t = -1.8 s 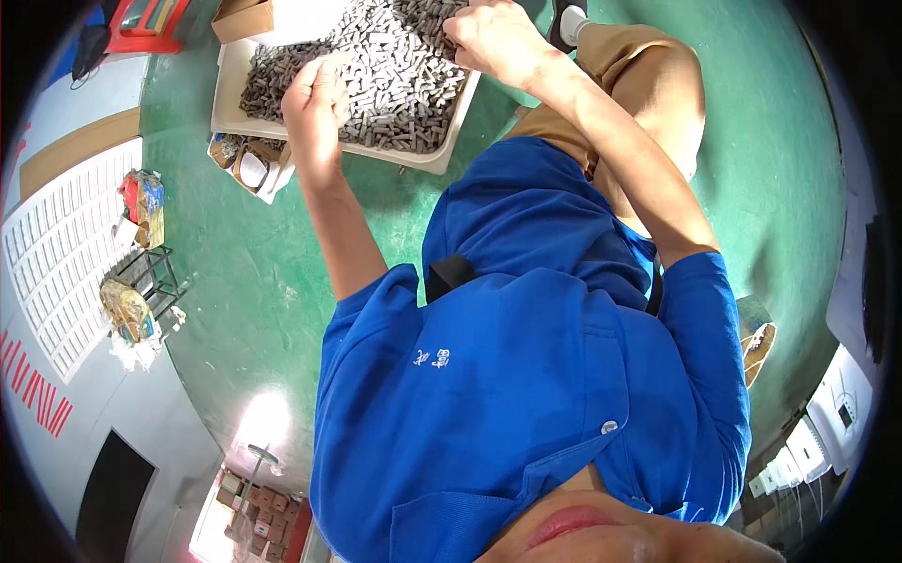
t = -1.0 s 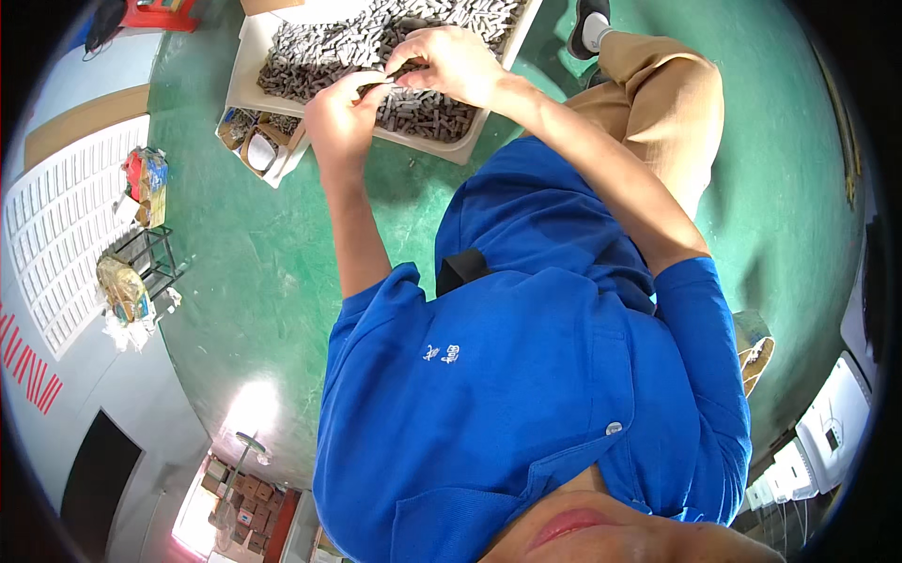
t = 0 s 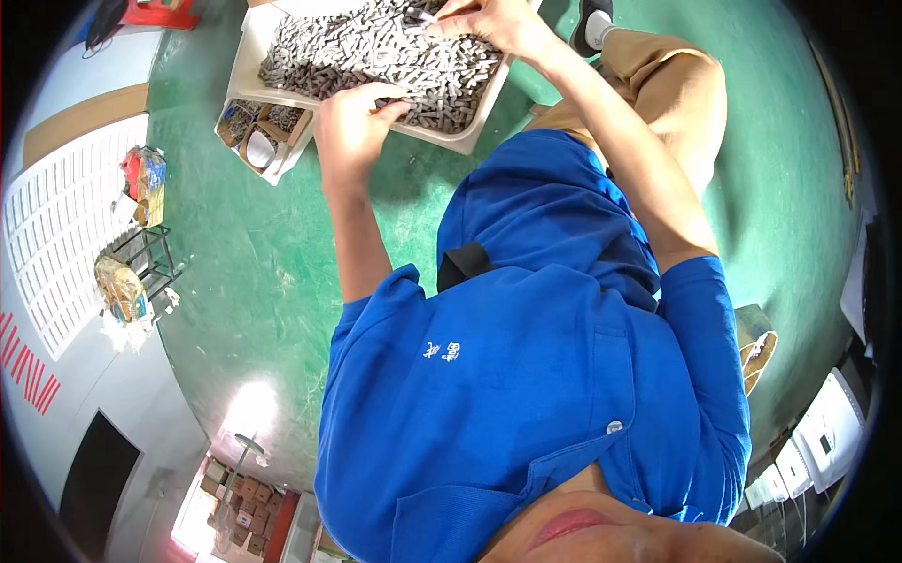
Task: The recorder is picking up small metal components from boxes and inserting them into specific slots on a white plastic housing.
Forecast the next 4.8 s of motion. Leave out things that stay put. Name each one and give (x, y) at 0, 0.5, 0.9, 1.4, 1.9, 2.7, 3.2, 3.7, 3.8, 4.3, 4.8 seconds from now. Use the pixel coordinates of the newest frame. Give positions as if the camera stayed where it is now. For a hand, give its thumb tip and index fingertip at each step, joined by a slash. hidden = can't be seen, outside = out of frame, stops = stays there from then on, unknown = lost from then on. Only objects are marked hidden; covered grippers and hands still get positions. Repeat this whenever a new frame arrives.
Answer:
left hand: (407, 104)/(395, 89) (426, 98)/(414, 88) (433, 91)/(416, 87) (431, 83)/(422, 84) (417, 22)/(396, 26) outside unknown
right hand: (432, 33)/(433, 29) (483, 6)/(475, 15) (481, 15)/(475, 16) (456, 28)/(453, 18) outside outside unknown

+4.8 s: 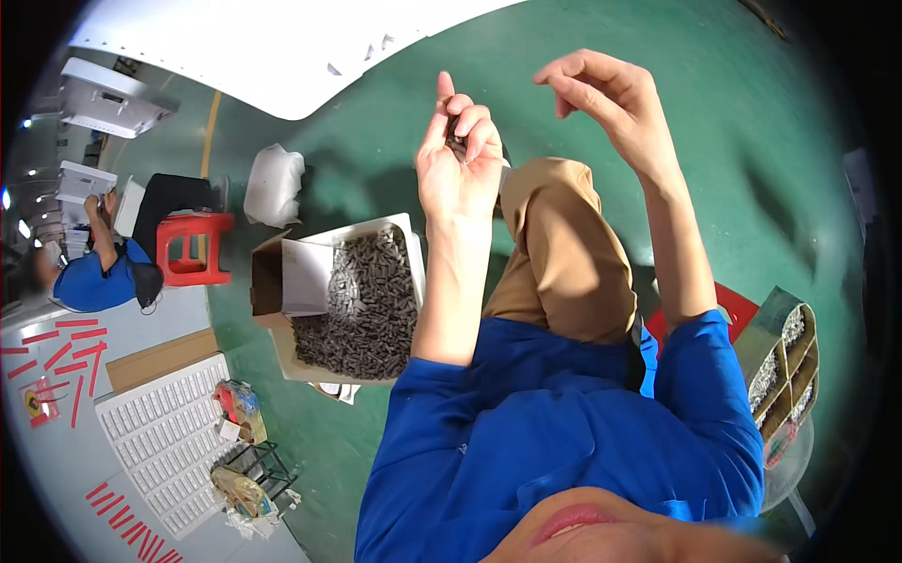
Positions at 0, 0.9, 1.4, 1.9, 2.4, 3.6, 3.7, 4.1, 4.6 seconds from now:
handful of small gray cylindrical components: (455, 137) (483, 138) (503, 138) (490, 148) (457, 156) hidden hidden hidden hidden
white plastic housing: (113, 97) (113, 97) (113, 97) (113, 97) (113, 97) (173, 40) (178, 45) (204, 91) (208, 125)
left hand: (431, 101)/(443, 68) (435, 114)/(468, 69) (454, 115)/(489, 75) (450, 116)/(477, 79) (429, 126)/(440, 100) (229, 46)/(234, 56) (242, 43)/(247, 55) (316, 52)/(320, 72) (330, 46)/(332, 65)
right hand: (555, 81)/(542, 85) (511, 140)/(506, 117) (525, 123)/(521, 112) (578, 127)/(581, 124) (538, 185)/(531, 169) (478, 66)/(486, 60) (426, 50)/(435, 42) outside outside

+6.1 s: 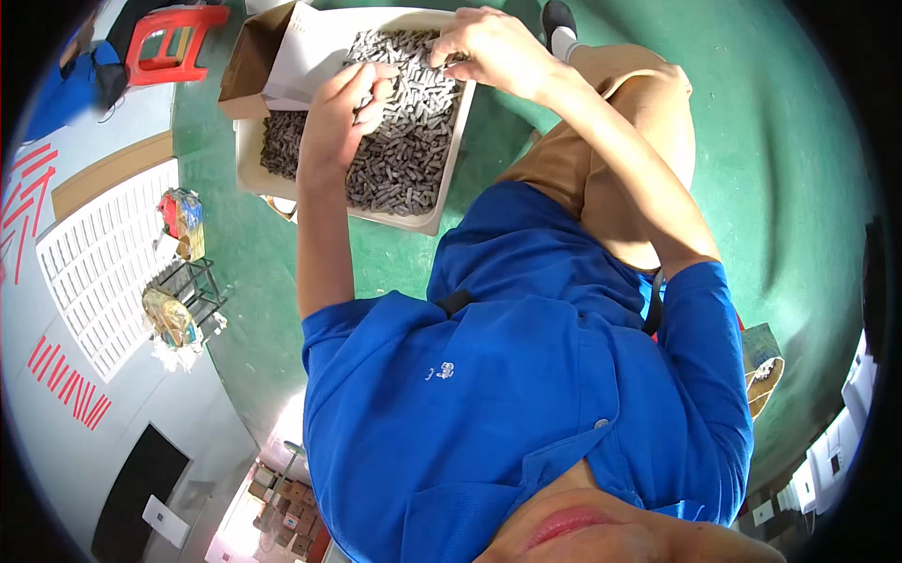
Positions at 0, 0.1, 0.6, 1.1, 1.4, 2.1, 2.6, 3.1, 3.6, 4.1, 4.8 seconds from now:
handful of small gray cylindrical components: (366, 99) (365, 99) (357, 101) (349, 103) (345, 104) hidden hidden hidden hidden hidden hidden
left hand: (370, 67)/(394, 71) (358, 89)/(379, 85) (375, 110)/(371, 102) (409, 89)/(404, 80) (357, 78)/(355, 96) (394, 45)/(400, 42) (442, 36)/(424, 43) (425, 44)/(418, 41) (346, 129)/(338, 120) (388, 159)/(383, 147) (384, 186)/(381, 177)
right hand: (455, 65)/(448, 59) (446, 78)/(444, 71) (442, 73)/(444, 64) (497, 51)/(489, 46) (459, 52)/(459, 48) (476, 24)/(467, 24) (449, 101)/(445, 92) (466, 72)/(455, 81) (461, 86)/(461, 112) (455, 137)/(458, 150) (425, 182)/(425, 175)

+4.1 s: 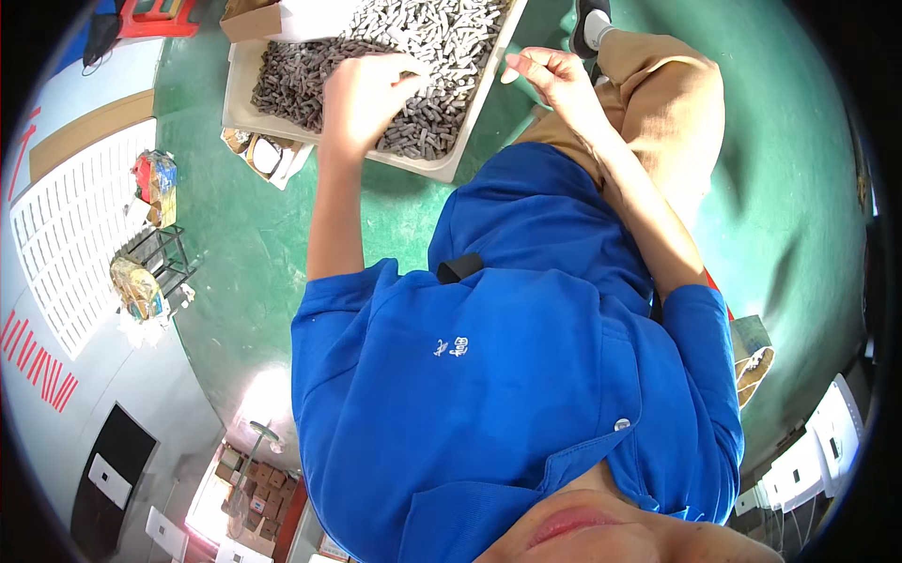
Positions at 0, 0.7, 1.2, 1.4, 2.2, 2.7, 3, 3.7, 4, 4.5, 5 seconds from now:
handful of small gray cylindrical components: hidden hidden hidden hidden hidden hidden hidden (383, 99) (442, 28) outside outside
left hand: (424, 78)/(419, 66) (413, 108)/(410, 100) (432, 123)/(425, 111) (417, 99)/(415, 94) (331, 123)/(344, 127) (398, 144)/(392, 139) (396, 139)/(387, 135) (365, 51)/(385, 60) outside unknown
right hand: (507, 64)/(505, 80) (462, 110)/(462, 102) (481, 71)/(474, 72) (500, 69)/(487, 80) (430, 110)/(430, 103) (430, 94)/(433, 87) (449, 64)/(440, 78) (431, 99)/(438, 89) (494, 17)/(494, 27) outside unknown

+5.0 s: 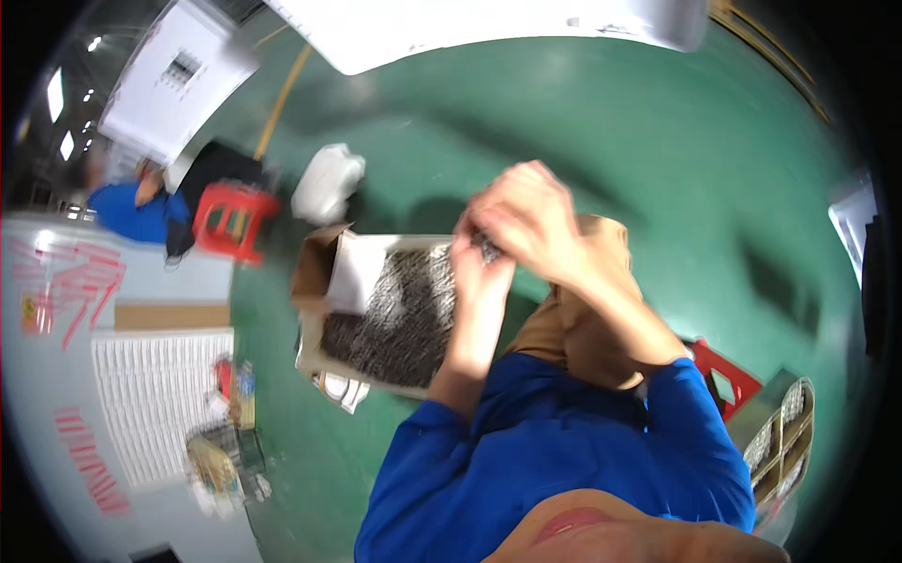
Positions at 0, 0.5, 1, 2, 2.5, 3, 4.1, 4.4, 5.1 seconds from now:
handful of small gray cylindrical components: (488, 245) (460, 241) (430, 238) (472, 239) (470, 247) (472, 259) (470, 266) (488, 283) (482, 335)
left hand: (468, 213)/(479, 200) (411, 205)/(417, 206) (394, 223)/(398, 185) (438, 222)/(446, 183) (440, 224)/(450, 184) (452, 236)/(455, 208) (443, 247)/(453, 247) (494, 266)/(494, 262) (342, 313)/(323, 307)
right hand: (485, 219)/(488, 210) (503, 129)/(481, 91) (540, 133)/(533, 95) (485, 213)/(485, 206) (481, 243)/(472, 226) (484, 261)/(471, 247) (473, 271)/(460, 252) (498, 251)/(468, 247) (484, 309)/(466, 316)

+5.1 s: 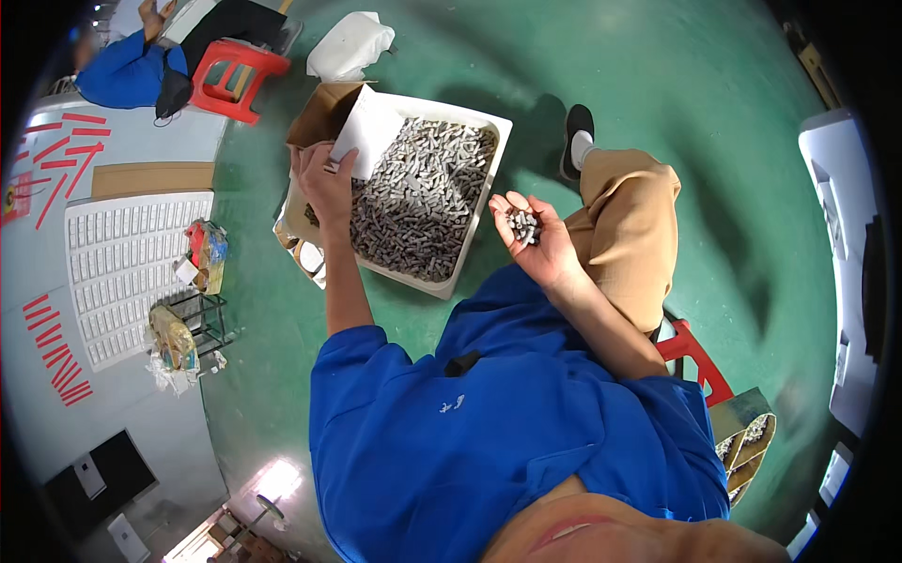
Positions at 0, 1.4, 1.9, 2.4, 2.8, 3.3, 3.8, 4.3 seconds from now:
small open cardboard box of gray components: (341, 127) (592, 184) (615, 183) (613, 197) (617, 199) (625, 169) (634, 209) (641, 202)
left hand: (357, 155)/(336, 142) (632, 250)/(638, 251) (650, 228)/(659, 230) (648, 222)/(654, 234) (669, 222)/(672, 233) (640, 201)/(644, 187) (661, 232)/(667, 226) (656, 236)/(665, 231)
right hand: (534, 197)/(513, 197) (698, 290)/(693, 288) (713, 195)/(703, 184) (707, 185)/(693, 168) (708, 176)/(694, 159) (731, 198)/(723, 192) (735, 217)/(726, 211) (746, 219)/(736, 247)

